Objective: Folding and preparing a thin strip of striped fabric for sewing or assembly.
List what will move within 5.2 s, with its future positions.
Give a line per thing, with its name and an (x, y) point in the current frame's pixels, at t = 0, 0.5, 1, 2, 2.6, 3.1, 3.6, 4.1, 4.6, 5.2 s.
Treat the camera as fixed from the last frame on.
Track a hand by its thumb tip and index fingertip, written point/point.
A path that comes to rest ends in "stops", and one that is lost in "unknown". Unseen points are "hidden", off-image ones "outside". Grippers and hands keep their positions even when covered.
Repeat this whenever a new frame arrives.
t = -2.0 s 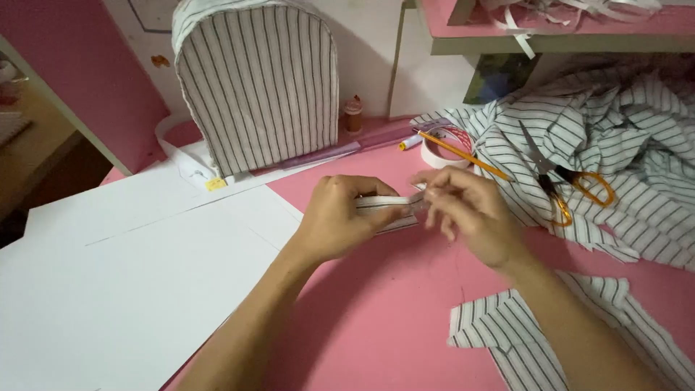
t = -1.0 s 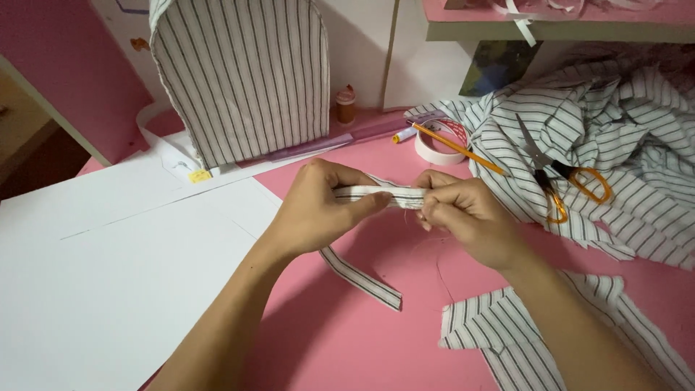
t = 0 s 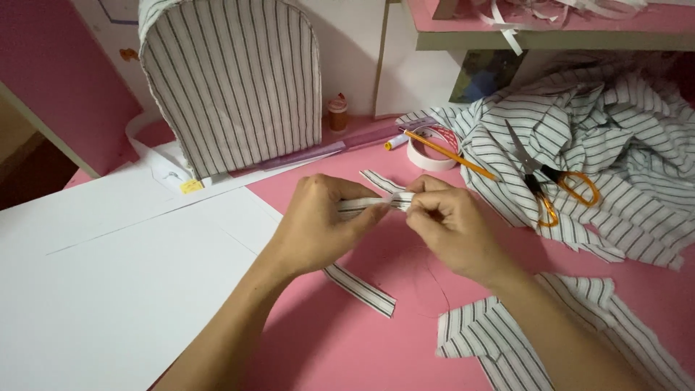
thin striped fabric strip: (367, 203) (369, 206) (352, 182) (375, 183) (368, 196) (374, 203) (297, 163) (268, 147) (325, 168) (363, 181)
sewing needle with thread: (404, 206) (397, 200) (389, 200) (374, 170) (407, 199) (459, 163) (507, 130) (529, 137) (473, 147) (393, 184)
left hand: (378, 216)/(383, 214) (385, 213)/(396, 211) (365, 184)/(373, 183) (355, 184)/(369, 188) (374, 206)/(384, 199) (386, 214)/(395, 213) (317, 166)/(309, 188) (273, 149)/(263, 181) (343, 172)/(354, 160) (376, 182)/(379, 181)
right hand: (411, 215)/(421, 235) (405, 201)/(410, 221) (388, 208)/(397, 219) (439, 180)/(441, 173) (424, 174)/(411, 187) (402, 182)/(397, 185) (506, 139)/(496, 151) (525, 137)/(519, 144) (479, 150)/(468, 146) (408, 190)/(402, 184)

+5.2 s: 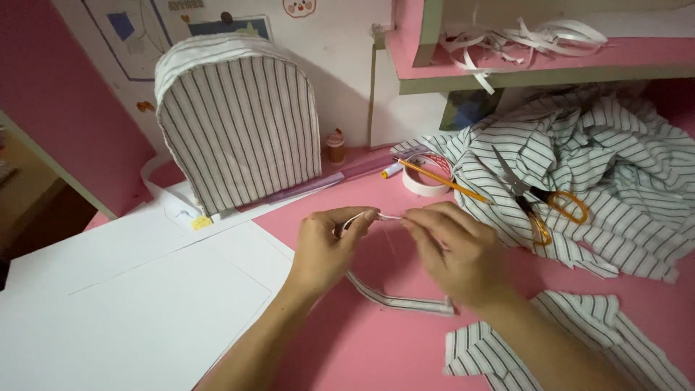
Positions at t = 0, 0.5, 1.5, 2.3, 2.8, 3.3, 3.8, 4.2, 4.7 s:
thin striped fabric strip: (364, 215) (375, 230) (376, 240) (373, 238) (372, 236) (372, 235) (380, 237) (371, 212) (392, 215)
sewing needle with thread: (391, 217) (403, 206) (416, 243) (409, 248) (403, 246) (398, 242) (396, 235) (391, 216) hidden
left hand: (376, 215)/(378, 213) (383, 229)/(389, 242) (389, 253)/(393, 227) (380, 253)/(379, 249) (375, 252)/(376, 245) (378, 248)/(379, 240) (379, 244)/(391, 235) (370, 221)/(379, 212) (383, 228)/(395, 222)
right hand: (405, 222)/(399, 217) (415, 213)/(407, 207) (415, 249)/(422, 258) (412, 255)/(419, 259) (411, 252)/(418, 256) (408, 250)/(412, 252) (404, 239)/(408, 243) (395, 222)/(393, 218) (407, 216)/(400, 217)

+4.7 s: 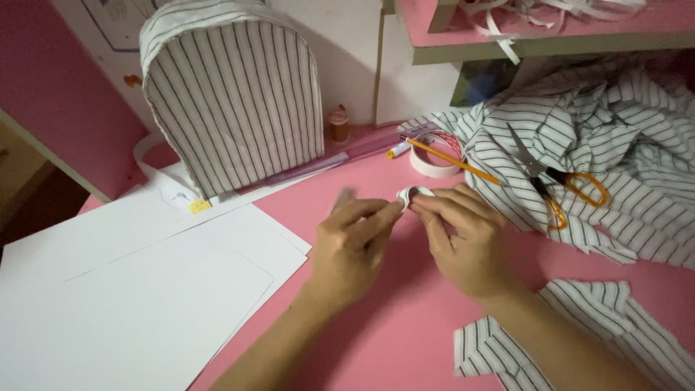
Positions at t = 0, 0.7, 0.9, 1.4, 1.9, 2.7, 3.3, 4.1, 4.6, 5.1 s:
thin striped fabric strip: (402, 198) (403, 198) (400, 199) (398, 205) (389, 197) (361, 186) (381, 190) (386, 205) stops
left hand: (391, 212)/(405, 206) (381, 203)/(393, 198) (382, 203)/(392, 197) (405, 212)/(413, 208) (389, 205)/(394, 198) (362, 195)/(371, 186) (382, 199)/(382, 177) (389, 206)/(392, 195) stops
right hand: (418, 199)/(411, 201) (415, 207)/(414, 203) (410, 212)/(408, 207) (413, 206)/(404, 204) (419, 202)/(417, 201) (437, 211)/(436, 215) (418, 220)/(423, 224) (421, 214)/(428, 222) (425, 215)/(429, 224) (422, 204)/(422, 210)

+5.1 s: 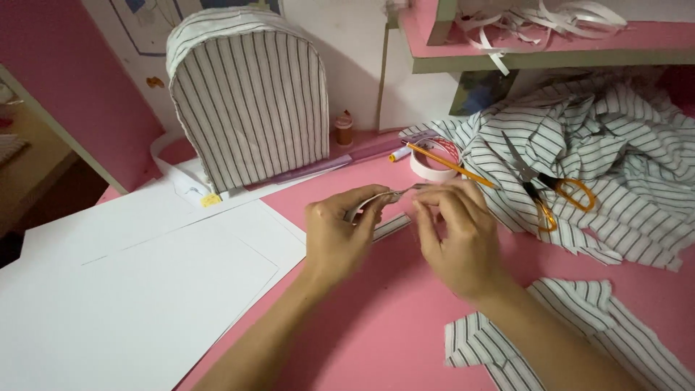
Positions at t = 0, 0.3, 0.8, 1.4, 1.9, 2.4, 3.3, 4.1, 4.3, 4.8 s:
thin striped fabric strip: (382, 195) (388, 202) (381, 195) (407, 215) (383, 215) (385, 216) (346, 218) (379, 219) stops
sewing needle with thread: (408, 191) (400, 201) (398, 196) (400, 214) (401, 216) (402, 217) (510, 154) (480, 168) (472, 172) (451, 182)
left hand: (390, 198)/(391, 191) (391, 205)/(396, 200) (380, 197)/(387, 189) (396, 225)/(403, 226) (400, 223)/(396, 222) (399, 226)/(400, 219) (360, 233)/(364, 225) (393, 228)/(400, 215) (393, 229)/(402, 218) (386, 224)/(396, 214)
right hand: (419, 199)/(419, 204) (409, 204)/(407, 203) (407, 206)/(400, 198) (407, 211)/(403, 209) (426, 180)/(408, 193) (414, 197)/(410, 201) (521, 149)/(513, 160) (408, 206)/(423, 230) (414, 204)/(429, 228) (436, 195)/(451, 203)

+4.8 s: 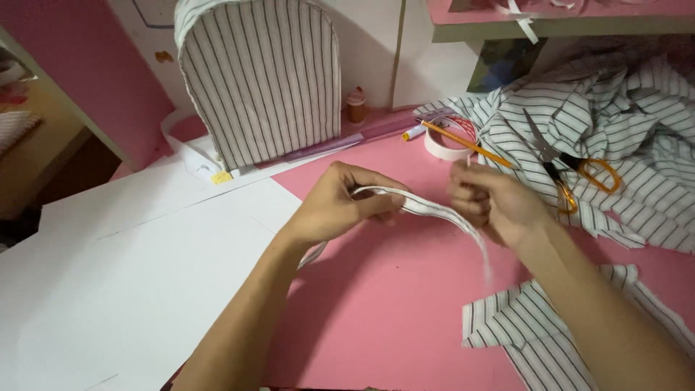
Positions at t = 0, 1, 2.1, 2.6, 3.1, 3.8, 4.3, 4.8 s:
thin striped fabric strip: (391, 192) (406, 199) (303, 166) (299, 181) stops
sewing needle with thread: (469, 161) (542, 143) hidden (485, 142) hidden hidden hidden (483, 145)
left hand: (400, 203)/(411, 192) (391, 211)/(413, 199) (308, 163)/(303, 138) (461, 227)/(468, 217) (397, 204)/(403, 209) (445, 218)/(443, 210) (431, 233)/(436, 238) (336, 139)/(340, 136)
right hand: (452, 174)/(467, 183) (515, 125)/(516, 147) (574, 139)/(572, 138) (496, 133)/(474, 119) (536, 121)/(518, 109) (486, 141)/(465, 129) (519, 131)/(504, 119) (489, 144)/(473, 132)

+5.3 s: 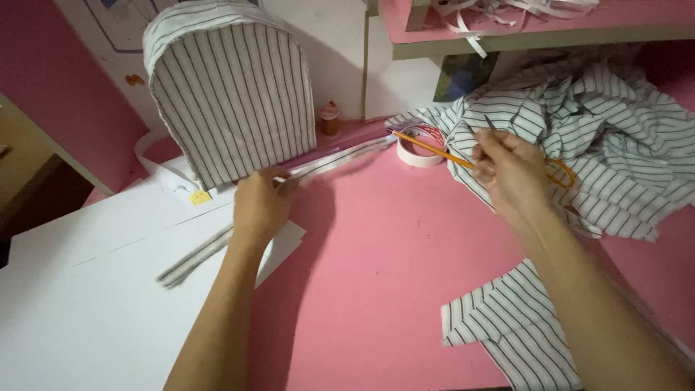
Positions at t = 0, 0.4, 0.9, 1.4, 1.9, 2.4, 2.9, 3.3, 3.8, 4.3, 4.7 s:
thin striped fabric strip: (280, 182) (361, 202) (364, 206) (364, 206) (367, 207) (367, 208) (371, 197) (374, 203) (383, 188) (380, 184) (371, 186)
left hand: (294, 183)/(291, 177) (371, 207)/(377, 201) (377, 215)/(381, 212) (377, 214)/(379, 212) (379, 215)/(383, 212) (380, 214)/(387, 207) (376, 208)/(385, 198) (379, 214)/(388, 207) (387, 198)/(393, 192) (387, 197)/(389, 191) (387, 196)/(390, 197)
right hand: (482, 130)/(479, 137) (412, 189)/(407, 185) (407, 218)/(413, 225) (413, 222)/(414, 226) (414, 223)/(415, 226) (402, 222)/(410, 226) (397, 215)/(404, 221) (397, 214)/(406, 223) (395, 197)/(399, 200) (396, 196)/(397, 184) (409, 177)/(395, 182)

